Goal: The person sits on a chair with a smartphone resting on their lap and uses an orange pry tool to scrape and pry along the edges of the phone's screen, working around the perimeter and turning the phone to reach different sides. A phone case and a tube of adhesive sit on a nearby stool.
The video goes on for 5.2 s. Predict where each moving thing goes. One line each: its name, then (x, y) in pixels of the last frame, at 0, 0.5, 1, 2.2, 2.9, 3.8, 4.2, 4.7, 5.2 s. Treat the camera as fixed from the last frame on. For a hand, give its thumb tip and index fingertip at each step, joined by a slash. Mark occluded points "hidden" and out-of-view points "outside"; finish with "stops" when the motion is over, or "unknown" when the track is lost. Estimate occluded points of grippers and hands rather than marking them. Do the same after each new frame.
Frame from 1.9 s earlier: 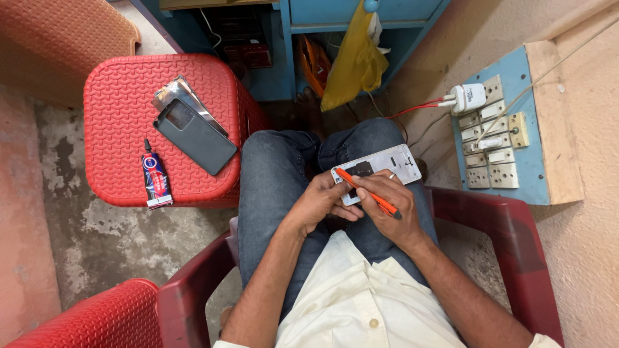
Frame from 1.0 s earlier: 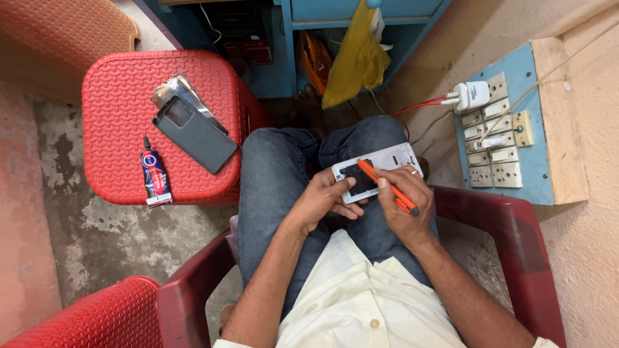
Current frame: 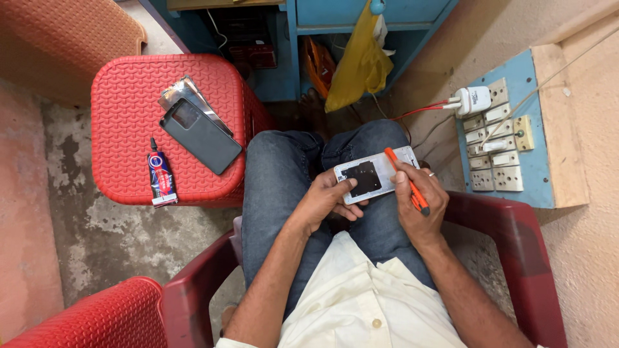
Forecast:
orange pry tool: (407, 181) (433, 170) (412, 173) (392, 174) (382, 173) (379, 177) (380, 177) (391, 171) (400, 167)
left hand: (354, 179)/(361, 177) (351, 183)/(355, 169) (365, 197)/(364, 190) (369, 184)/(368, 178) (375, 185)/(374, 169) (373, 186)/(373, 171) (373, 186)/(372, 172) (375, 188)/(372, 168) (375, 188)/(374, 167)
right hand: (401, 174)/(399, 162) (434, 167)/(433, 148) (409, 169)/(410, 151) (388, 173)/(387, 155) (377, 169)/(373, 155) (374, 176)/(370, 162) (374, 176)/(370, 162) (384, 167)/(382, 153) (395, 161)/(394, 148)

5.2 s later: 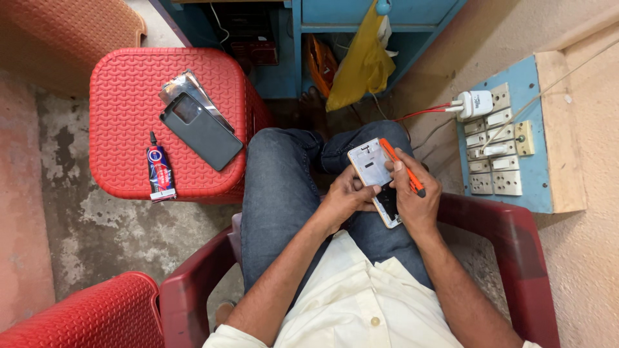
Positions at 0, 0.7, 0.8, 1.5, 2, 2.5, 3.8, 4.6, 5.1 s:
orange pry tool: (402, 168) (382, 179) (377, 181) (373, 186) (380, 180) (399, 168) (393, 172) (394, 172) (379, 179)
right hand: (398, 162)/(397, 149) (375, 179)/(373, 161) (370, 181)/(369, 164) (364, 187)/(363, 170) (373, 180)/(371, 164) (394, 166)/(394, 150) (389, 168)/(388, 154) (388, 168)/(389, 153) (370, 179)/(369, 162)

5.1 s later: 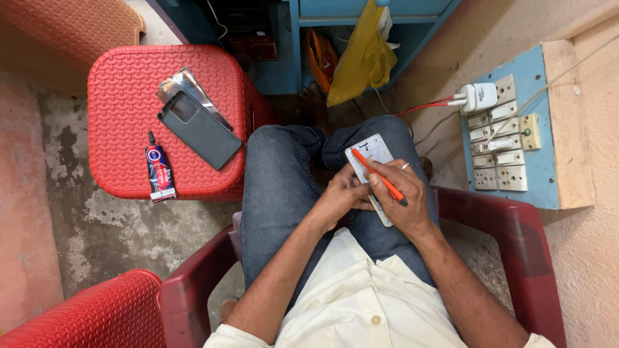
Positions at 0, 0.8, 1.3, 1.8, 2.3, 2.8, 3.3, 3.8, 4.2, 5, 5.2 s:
orange pry tool: (379, 177) (379, 177) (381, 176) (388, 173) (387, 172) (393, 169) (398, 166) (400, 167) (397, 168) (396, 173) (390, 175)
left hand: (373, 183)/(373, 166) (373, 183)/(374, 166) (374, 184)/(373, 168) (375, 185)/(374, 168) (375, 185)/(374, 168) (375, 185)/(373, 167) (375, 186)/(373, 168) (376, 186)/(373, 167) (370, 179)/(367, 161) (354, 167)/(347, 146) (351, 168)/(341, 150)
right hand: (370, 177)/(369, 159) (371, 177)/(369, 161) (373, 175)/(371, 160) (380, 170)/(378, 155) (381, 169)/(379, 154) (389, 165)/(388, 150) (394, 162)/(394, 148) (396, 161)/(395, 149) (393, 163)/(392, 149) (390, 169)/(391, 153) (385, 171)/(387, 155)

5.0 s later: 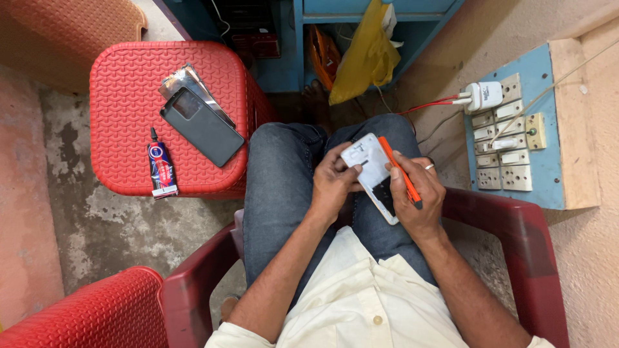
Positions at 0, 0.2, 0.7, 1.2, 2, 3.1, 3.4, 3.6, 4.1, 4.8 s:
white smartphone with exposed frame: (378, 178) (374, 170) (380, 156) (385, 162) stops
orange pry tool: (400, 172) (394, 174) (394, 174) (385, 178) (384, 182) (380, 187) (381, 184) (390, 180) (411, 172) (412, 171)
left hand: (357, 166)/(351, 144) (354, 167)/(344, 149) (367, 177)/(367, 160) (371, 175)/(377, 177) (373, 178)/(376, 182) (367, 182)/(373, 185) (370, 180)/(374, 183) stops
right hand: (394, 168)/(396, 151) (389, 169)/(391, 153) (387, 173)/(388, 156) (381, 176)/(375, 162) (378, 177)/(375, 166) (371, 186)/(366, 173) (375, 182)/(368, 169) (385, 175)/(381, 164) (408, 166)/(404, 155) (407, 166)/(405, 154)

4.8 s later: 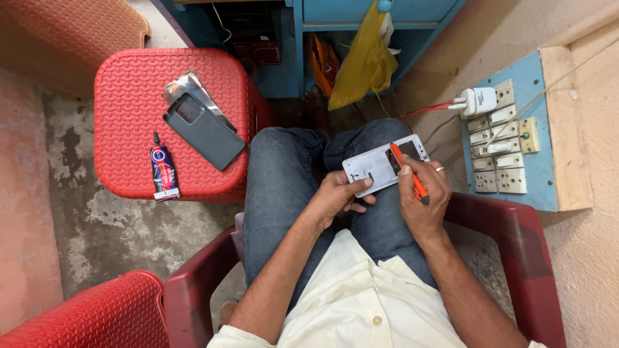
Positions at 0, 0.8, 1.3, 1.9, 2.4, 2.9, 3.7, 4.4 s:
orange pry tool: (409, 173) (398, 178) (409, 176) (401, 171) (400, 174) (400, 183) stops
left hand: (369, 181)/(372, 182) (369, 181)/(372, 183) (369, 181)/(372, 182) (363, 171)/(362, 164) (345, 155)/(354, 157) (359, 168)/(360, 160) unknown
right hand: (404, 168)/(402, 157) (394, 173)/(390, 161) (406, 170)/(402, 158) (397, 169)/(395, 158) (398, 171)/(392, 161) (396, 177)/(394, 167) stops

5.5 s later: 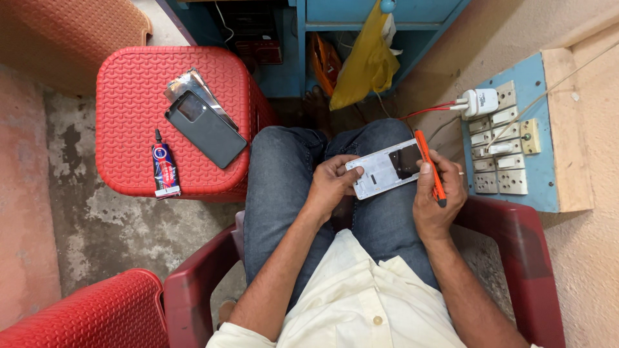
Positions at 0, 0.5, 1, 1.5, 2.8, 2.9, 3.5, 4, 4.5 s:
white smartphone with exposed frame: (388, 169) (390, 168) (390, 168) (391, 169) (392, 172) (392, 175) (400, 211) (399, 206) (399, 205)
orange pry tool: (430, 168) (399, 166) (398, 164) (383, 166) (415, 179) (418, 182) (422, 210) (414, 206) (421, 227)
left hand: (360, 169)/(362, 161) (361, 168)/(363, 160) (361, 168)/(364, 159) (362, 170)/(365, 159) (366, 170)/(369, 160) (366, 174)/(368, 162) (378, 214)/(378, 203) (379, 207)/(379, 197) (377, 208)/(384, 196)
right hand: (426, 164)/(432, 152) (385, 173)/(391, 149) (385, 172)/(390, 148) (372, 177)/(373, 151) (405, 173)/(404, 161) (408, 176)/(408, 168) (415, 204)/(409, 192) (417, 204)/(406, 191) (415, 231)/(418, 212)

